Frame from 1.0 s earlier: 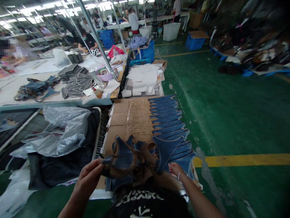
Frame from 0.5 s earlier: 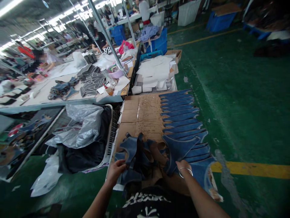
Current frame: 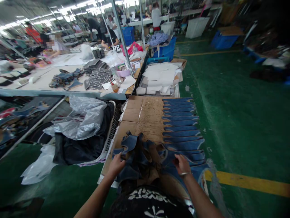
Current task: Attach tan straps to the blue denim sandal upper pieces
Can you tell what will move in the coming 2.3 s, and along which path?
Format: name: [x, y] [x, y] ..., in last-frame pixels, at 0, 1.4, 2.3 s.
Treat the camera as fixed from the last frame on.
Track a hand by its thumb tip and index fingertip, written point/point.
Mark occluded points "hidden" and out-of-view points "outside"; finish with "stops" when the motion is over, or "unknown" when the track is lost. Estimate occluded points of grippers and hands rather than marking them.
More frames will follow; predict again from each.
flat blue denim sandal upper: [174, 159] [182, 163] [182, 163]
denim sandal upper with tan strap: hidden [145, 162] [150, 166]
right hand: [175, 155]/[178, 159] [151, 163]/[150, 157] [153, 171]/[154, 166]

